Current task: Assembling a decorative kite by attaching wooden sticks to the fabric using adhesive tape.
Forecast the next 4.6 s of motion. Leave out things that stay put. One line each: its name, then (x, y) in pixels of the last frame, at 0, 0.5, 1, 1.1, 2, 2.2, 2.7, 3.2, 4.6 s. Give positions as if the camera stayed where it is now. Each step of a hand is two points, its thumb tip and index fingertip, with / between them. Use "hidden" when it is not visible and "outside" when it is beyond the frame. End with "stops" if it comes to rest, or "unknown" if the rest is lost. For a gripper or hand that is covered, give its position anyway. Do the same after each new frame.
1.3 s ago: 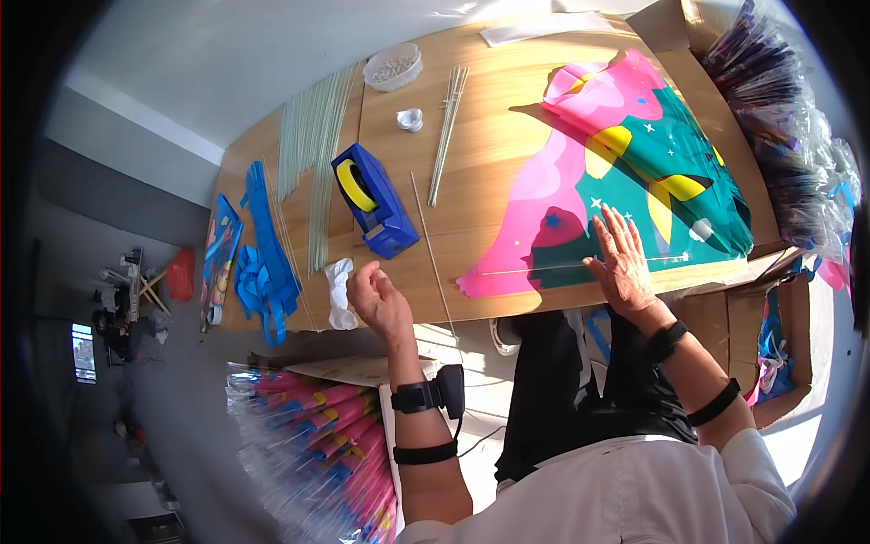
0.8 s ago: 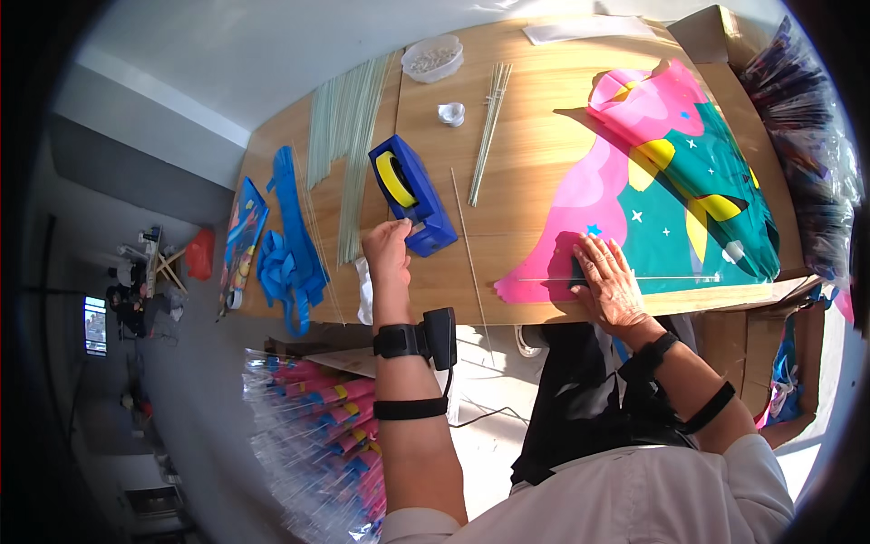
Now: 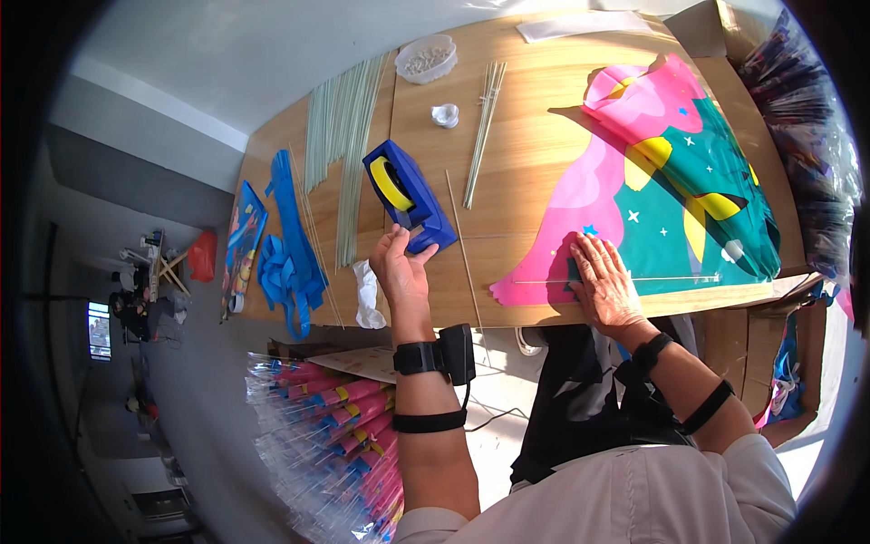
piece of clear adhesive tape: (402, 227) (408, 238) (441, 256) (460, 262) (508, 279) (508, 281) (508, 281) (508, 282) hidden
left hand: (402, 227)/(401, 229) (409, 239)/(409, 247) (434, 249)/(440, 254) (451, 253)/(455, 259) (508, 281)/(506, 280) (507, 279)/(505, 279) (504, 280)/(499, 269) (523, 311)/(508, 278) (482, 278)/(474, 285)

